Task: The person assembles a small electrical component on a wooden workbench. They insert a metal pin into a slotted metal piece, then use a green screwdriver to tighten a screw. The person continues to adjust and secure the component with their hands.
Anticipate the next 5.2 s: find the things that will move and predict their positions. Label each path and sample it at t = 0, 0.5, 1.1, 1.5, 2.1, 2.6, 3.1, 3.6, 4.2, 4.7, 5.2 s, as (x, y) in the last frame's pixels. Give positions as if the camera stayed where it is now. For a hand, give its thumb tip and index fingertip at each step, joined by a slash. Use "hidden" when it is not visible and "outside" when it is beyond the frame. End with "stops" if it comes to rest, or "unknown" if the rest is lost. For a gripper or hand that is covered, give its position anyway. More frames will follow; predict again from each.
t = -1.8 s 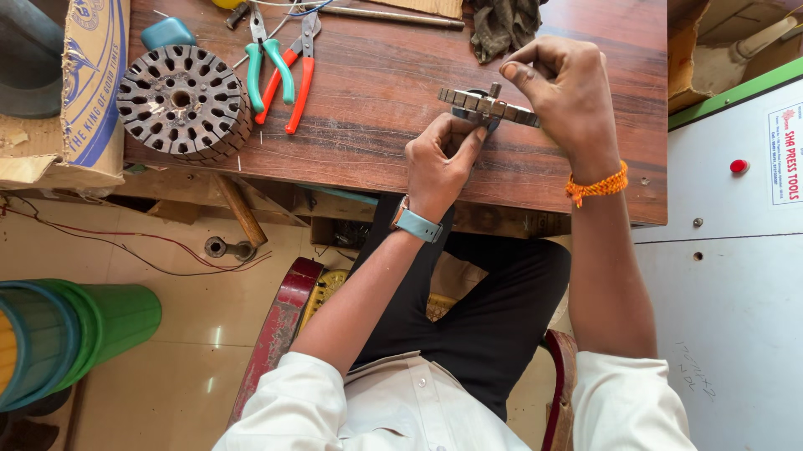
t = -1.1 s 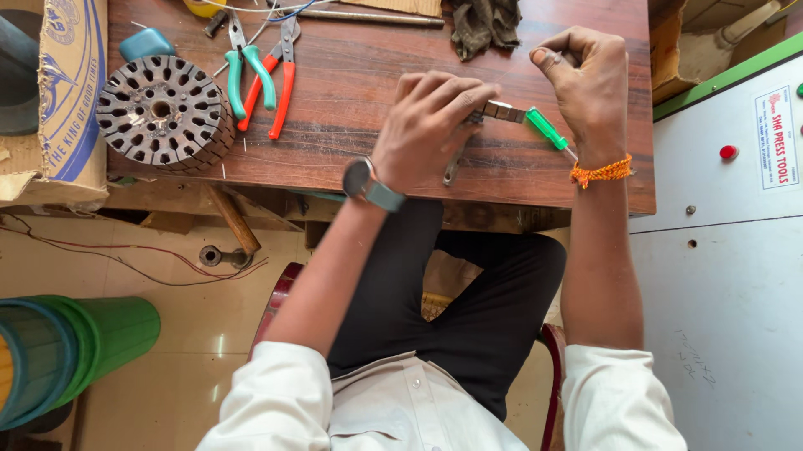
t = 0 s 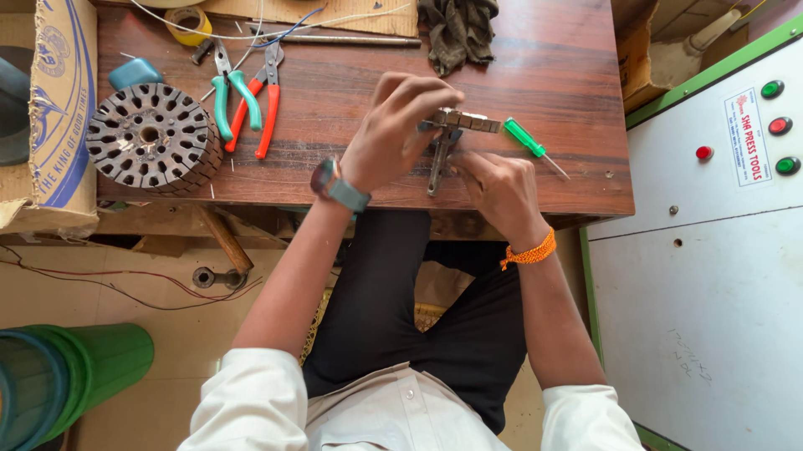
left hand: (438, 129)/(458, 102) (436, 168)/(455, 149) (442, 135)/(437, 135) (440, 134)/(435, 136) (451, 117)/(440, 101) (447, 125)/(443, 94) (465, 121)/(475, 92) (458, 129)/(466, 101) stops
right hand: (457, 168)/(453, 161) (468, 189)/(459, 176) (465, 105)/(475, 104) (465, 82)/(465, 82) (480, 63)/(490, 65) unknown

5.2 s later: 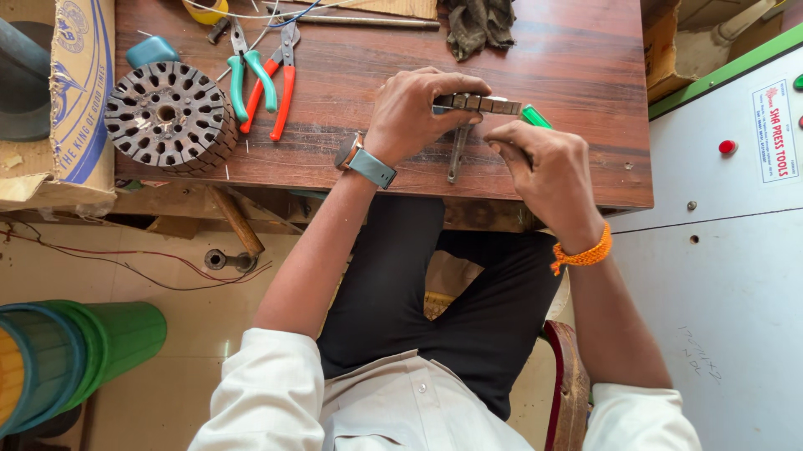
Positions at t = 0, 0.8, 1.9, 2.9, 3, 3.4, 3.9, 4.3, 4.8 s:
green-handled screwdriver: (537, 119) (537, 119) (537, 119) (550, 123) (579, 108) (605, 137) (536, 132) (534, 137) (520, 140)
right hand: (496, 140)/(491, 130) (507, 140)/(499, 132) (476, 183)/(461, 167) (540, 128)/(546, 104) (565, 118)/(571, 93) (605, 141)/(613, 125) (517, 135)/(545, 123) (509, 131)/(542, 127) (492, 131)/(506, 122)

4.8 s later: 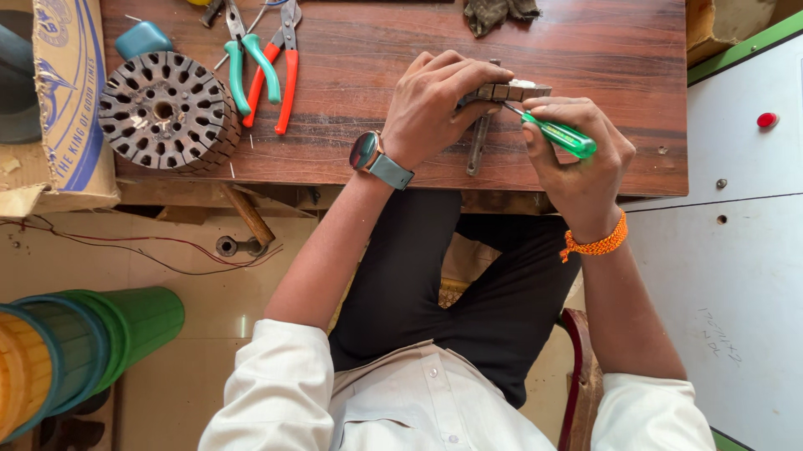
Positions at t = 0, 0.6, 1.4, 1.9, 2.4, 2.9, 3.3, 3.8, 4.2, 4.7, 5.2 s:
green-handled screwdriver: (552, 132) (553, 120) (589, 112) (546, 107) stops
slotted metal stator disc on a shaft: (499, 91) (500, 90) (498, 88) (498, 88) (498, 86) (497, 88) (492, 87) (489, 84) (489, 84) (484, 85) (491, 87)
left hand: (494, 106)/(506, 73) (500, 105)/(508, 71) (491, 103)/(502, 71) (484, 103)/(496, 72) (482, 100)/(495, 66) (480, 103)/(489, 69) (480, 104)/(489, 68) (468, 142)/(493, 123) (489, 129)/(485, 120) (484, 117)/(481, 113) (487, 111)/(477, 97)
right hand: (518, 118)/(535, 109) (527, 107)/(538, 98) (581, 91)/(593, 100) (526, 122)/(515, 111) (491, 109)/(490, 96) (483, 115)/(485, 103) (486, 129)/(480, 121) (504, 166)/(493, 146) (523, 144)/(525, 132) (507, 63)/(504, 58) (536, 25)/(538, 23)

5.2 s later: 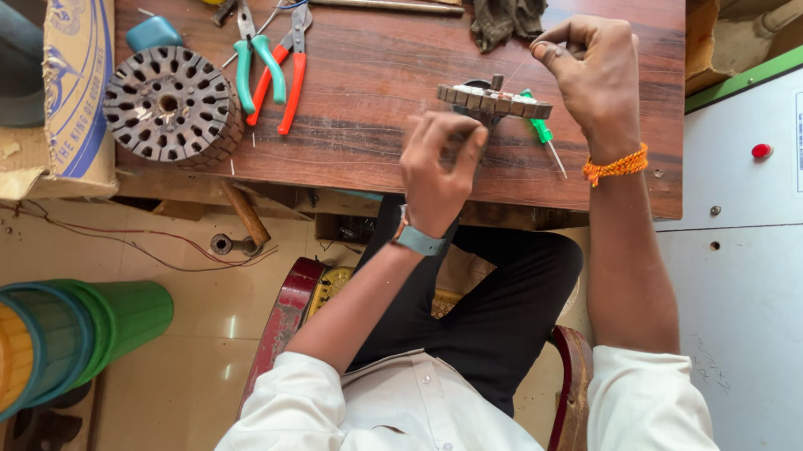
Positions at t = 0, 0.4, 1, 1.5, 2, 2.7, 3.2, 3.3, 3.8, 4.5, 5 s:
thin copper wire: (517, 71) (541, 89) hidden hidden hidden (535, 55) (523, 116) (518, 120) hidden hidden hidden
left hand: (489, 126)/(480, 111) (495, 123)/(514, 88) (485, 120)/(513, 91) (478, 143)/(480, 136) (484, 126)/(478, 132) (501, 120)/(512, 83) (494, 122)/(504, 89) (494, 122)/(505, 90) (474, 123)/(499, 103) (488, 136)/(486, 132) (486, 128)/(486, 129)
right hand: (541, 45)/(543, 43) (561, 78)/(564, 77) (498, 149)/(496, 144) (513, 172)/(514, 163) (514, 74)/(518, 78) (556, 33)/(562, 36) (533, 123)/(535, 123) (521, 133)/(524, 132) (492, 159)/(502, 159) (515, 103)/(524, 103) (511, 67)/(518, 63)

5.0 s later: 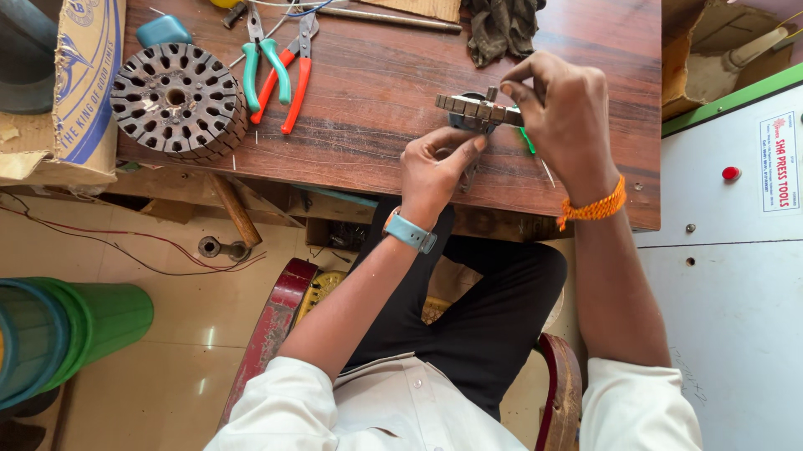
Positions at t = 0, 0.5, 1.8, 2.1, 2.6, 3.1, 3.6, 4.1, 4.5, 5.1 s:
left hand: (481, 140)/(480, 140) (482, 133)/(481, 107) (488, 136)/(503, 100) (487, 137)/(503, 99) (484, 137)/(503, 100) (482, 130)/(503, 92) (459, 167)/(484, 150) (476, 144)/(470, 145) (475, 137)/(471, 143) (489, 132)/(507, 91)
right hand: (506, 82)/(513, 80) (549, 61)/(552, 61) (511, 151)/(513, 151) (526, 146)/(529, 146) (503, 159)/(503, 155) (479, 173)/(483, 167) (479, 192)/(480, 184) (516, 109)/(525, 110) (506, 72)/(514, 75) (555, 55)/(559, 58)

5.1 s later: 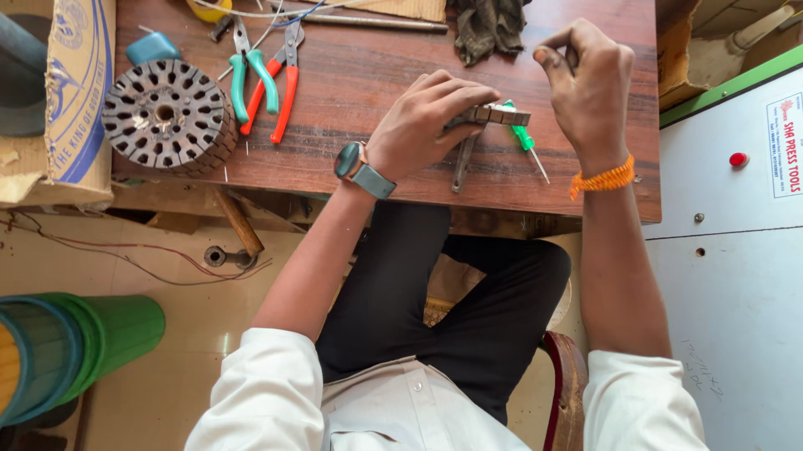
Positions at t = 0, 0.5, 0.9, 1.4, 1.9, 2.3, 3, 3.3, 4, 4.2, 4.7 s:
thin copper wire: (519, 73) hidden hidden hidden hidden (504, 72) (521, 125) hidden hidden hidden hidden
left hand: (479, 131)/(494, 88) (476, 132)/(489, 97) (470, 140)/(486, 120) (464, 147)/(462, 139) (467, 133)/(468, 127) (473, 123)/(467, 122) (480, 131)/(492, 100) (483, 131)/(493, 98) (466, 170)/(477, 153) (475, 145)/(473, 137) (473, 131)/(471, 127)
right hand: (543, 49)/(546, 52) (503, 143)/(506, 143) (474, 175)/(480, 172) (505, 128)/(510, 129) (491, 75)/(494, 71) (522, 44)/(528, 43) (542, 130)/(547, 132) (507, 159)/(508, 159) (489, 200)/(489, 194) (509, 142)/(512, 141) (494, 75)/(501, 77)

